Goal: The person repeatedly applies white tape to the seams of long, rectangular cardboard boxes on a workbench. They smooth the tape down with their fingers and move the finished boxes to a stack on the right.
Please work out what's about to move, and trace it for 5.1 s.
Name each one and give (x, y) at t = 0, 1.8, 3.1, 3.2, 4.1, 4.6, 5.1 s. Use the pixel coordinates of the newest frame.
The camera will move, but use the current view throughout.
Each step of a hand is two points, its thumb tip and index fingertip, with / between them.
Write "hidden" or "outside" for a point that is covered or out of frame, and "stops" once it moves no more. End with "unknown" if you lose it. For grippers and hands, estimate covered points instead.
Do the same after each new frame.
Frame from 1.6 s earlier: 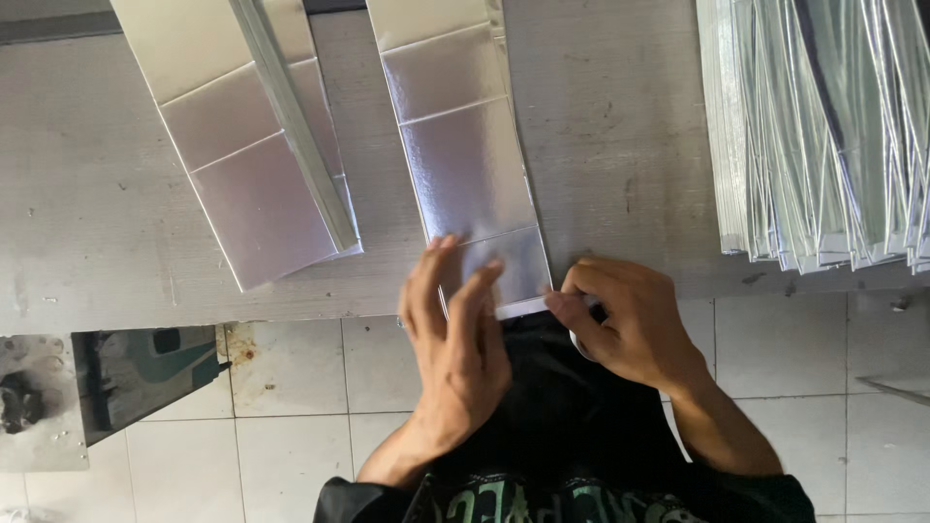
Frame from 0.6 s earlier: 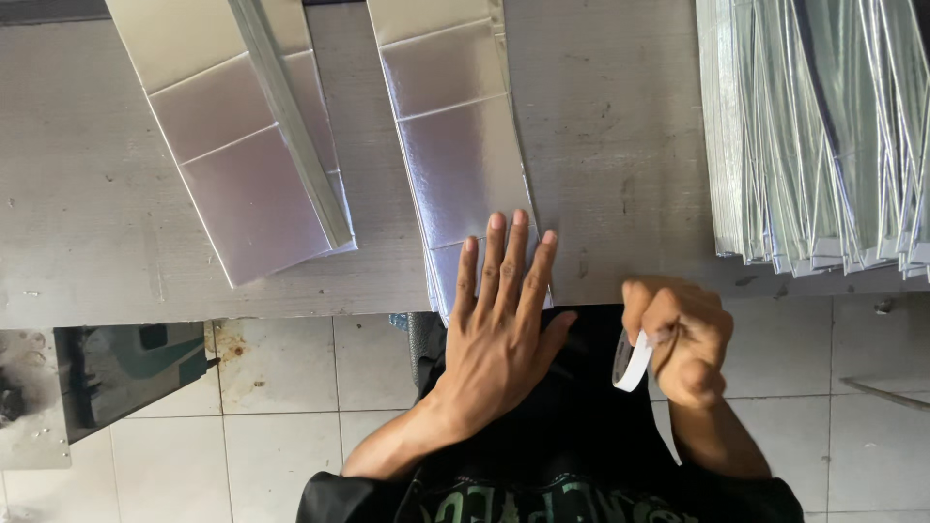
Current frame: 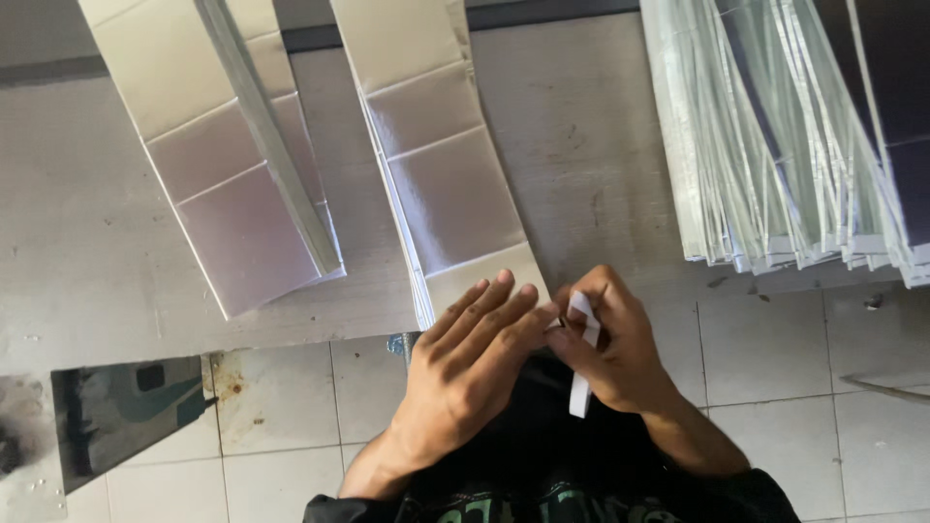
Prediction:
white tape roll: (583, 363) (833, 409) (485, 389) (486, 390) (539, 349) (568, 327) (563, 336)
flat silver cardboard box: (433, 141) outside hidden hidden hidden hidden hidden
left hand: (528, 334)/(549, 309) (467, 324)/(446, 283) (404, 343)/(429, 317) (405, 338)/(429, 316) (432, 345)/(441, 323) (434, 342)/(441, 320) (439, 340)/(444, 319)
right hand: (553, 332)/(569, 320) (836, 484)/(837, 349) (450, 334)/(460, 342) (450, 334)/(461, 343) (460, 343)/(486, 304) (531, 317)/(552, 320) (518, 314)/(557, 326)

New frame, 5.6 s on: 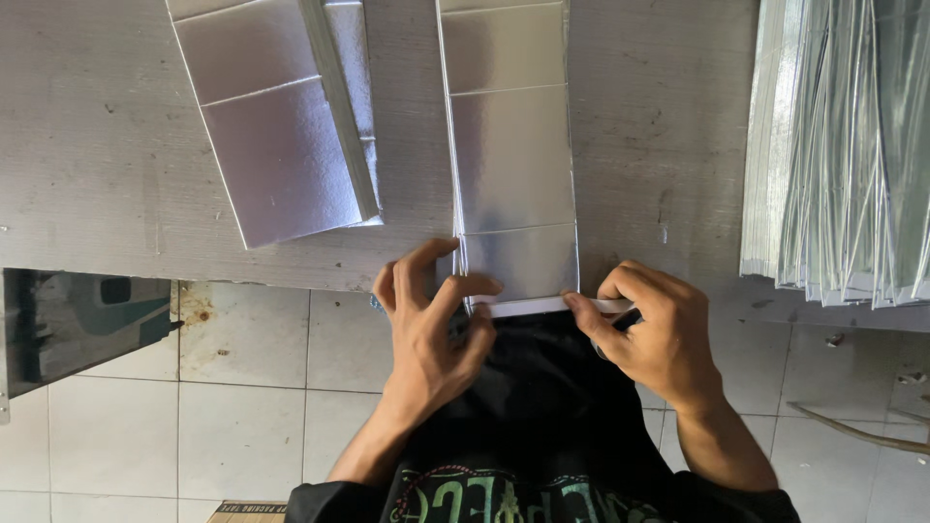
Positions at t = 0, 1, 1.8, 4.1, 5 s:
white tape roll: (616, 325) (610, 346) (698, 383) (863, 437) (526, 359)
flat silver cardboard box: (509, 90) (514, 91) (509, 91) outside hidden
left hand: (490, 313)/(494, 290) (557, 306)/(587, 271) (598, 315)/(603, 243) (534, 330)/(537, 311) (486, 332)/(485, 285)
right hand: (566, 296)/(607, 319) (603, 296)/(605, 327) (742, 408)/(705, 384) outside/(900, 402) (497, 318)/(508, 324)

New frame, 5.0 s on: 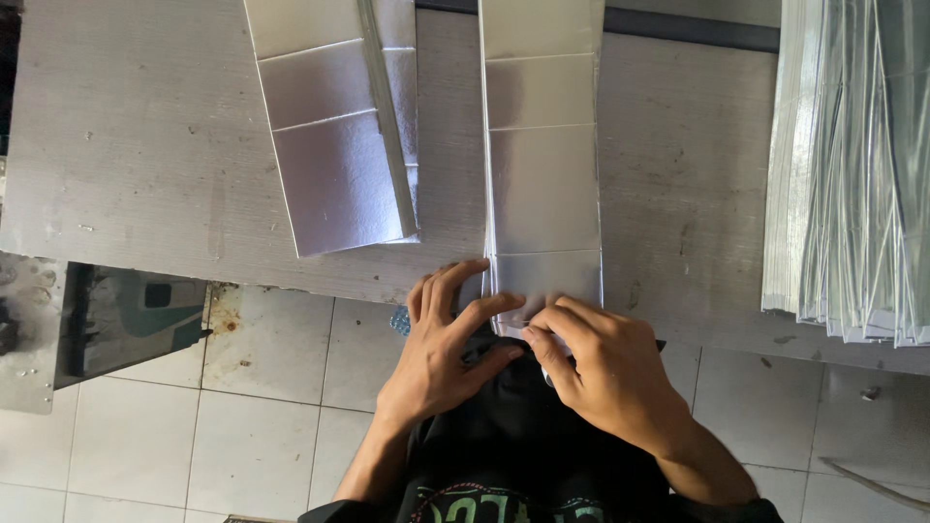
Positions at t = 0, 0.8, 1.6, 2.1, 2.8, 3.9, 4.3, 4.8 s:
white tape roll: (552, 372) hidden (648, 349) (637, 359) (635, 355) (632, 367) (651, 389) (670, 396)
left hand: (514, 346)/(515, 300) (495, 325)/(513, 301) (495, 329)/(513, 302) (502, 329)/(518, 303) (562, 342)/(523, 305) (603, 312)/(616, 253) (591, 313)/(616, 253) (569, 330)/(598, 283)
right hand: (527, 330)/(536, 338) (522, 327)/(532, 334) (600, 341)/(617, 324) (588, 323)/(629, 345) (586, 323)/(633, 347) (634, 320)/(637, 355) (690, 408)/(662, 393) (658, 384)/(684, 374)

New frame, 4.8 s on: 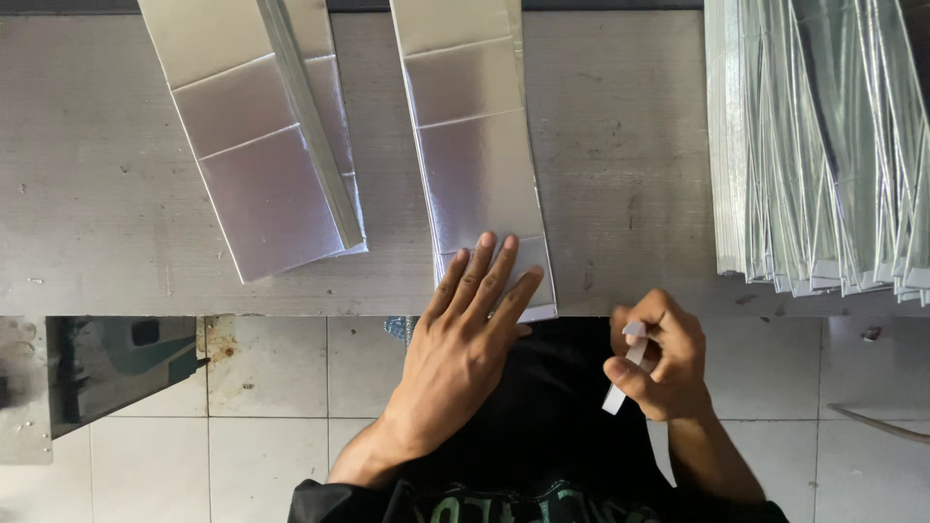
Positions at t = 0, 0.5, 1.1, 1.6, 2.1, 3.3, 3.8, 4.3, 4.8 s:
white tape roll: (625, 372) (619, 376) (929, 445) outside (919, 462) (506, 373) (539, 354) (572, 336) (605, 318)
flat silver cardboard box: (471, 119) (502, 131) outside outside outside stops
left hand: (521, 318)/(539, 268) (571, 354)/(571, 339) (509, 333)/(513, 330) (491, 329)/(499, 324) (489, 323)/(494, 318) (436, 344)/(458, 305) (449, 326)/(457, 305) (455, 325)/(460, 305) (456, 325)/(464, 306)
right hand: (611, 361)/(638, 347) (596, 356)/(627, 334) outside outside outside (485, 317)/(493, 326) (484, 318)/(493, 327) (494, 335)/(516, 295) (551, 313)/(593, 324)

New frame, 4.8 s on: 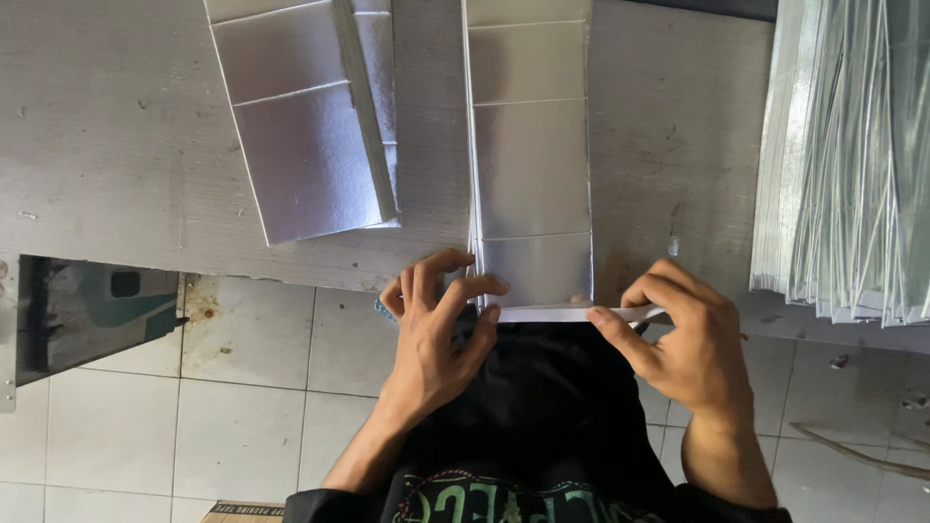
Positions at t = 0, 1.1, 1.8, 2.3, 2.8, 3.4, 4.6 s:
white tape roll: (647, 320) (625, 331) (624, 333) (623, 342) (688, 387) (685, 376) outside
flat silver cardboard box: (529, 102) (529, 102) (537, 87) (537, 85) (543, 88) (618, 101) outside
left hand: (492, 310)/(502, 291) (521, 312)/(519, 265) (509, 283)/(526, 253) (586, 282)/(595, 217) (564, 308)/(596, 250) (635, 380)/(624, 347) (517, 316)/(510, 262)
right hand: (591, 309)/(631, 324) (579, 293)/(625, 322) (580, 289)/(614, 313) (622, 284)/(618, 326) (682, 368)/(706, 368) (679, 325)/(714, 339) (876, 485)/(927, 379)

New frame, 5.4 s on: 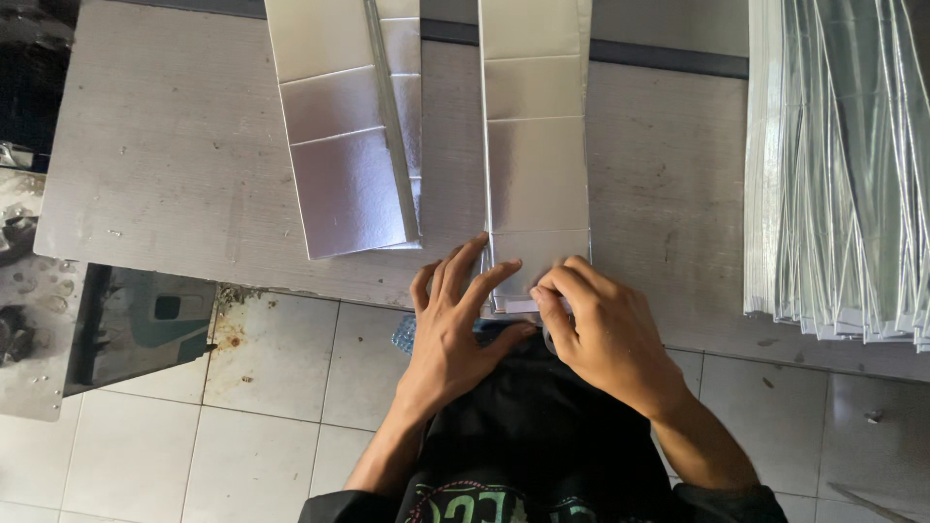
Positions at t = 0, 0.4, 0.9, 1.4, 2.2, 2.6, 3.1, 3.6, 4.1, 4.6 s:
white tape roll: (554, 334) (539, 331) (582, 326) (627, 321) (623, 340) (628, 345) (628, 348) (654, 360) (625, 353) (745, 375)
flat silver cardboard box: (536, 119) (536, 119) (536, 119) (536, 119) (536, 119) (536, 119) (544, 123) (542, 117) (544, 126) (654, 114)
left hand: (532, 328)/(518, 268) (475, 311)/(517, 275) (496, 299)/(517, 275) (497, 299)/(516, 278) (535, 289)/(517, 277) (520, 291)/(533, 255) (593, 290)/(590, 228) (580, 313)/(595, 253) (568, 325)/(584, 281) (594, 338)/(583, 295)
right hand: (536, 292)/(546, 305) (527, 287)/(537, 303) (527, 289)/(540, 303) (582, 297)/(610, 311) (578, 295)/(609, 315) (588, 288)/(607, 316) (606, 282)/(617, 322) (644, 323)/(659, 333) (605, 315)/(622, 319) (775, 320)/(813, 350)

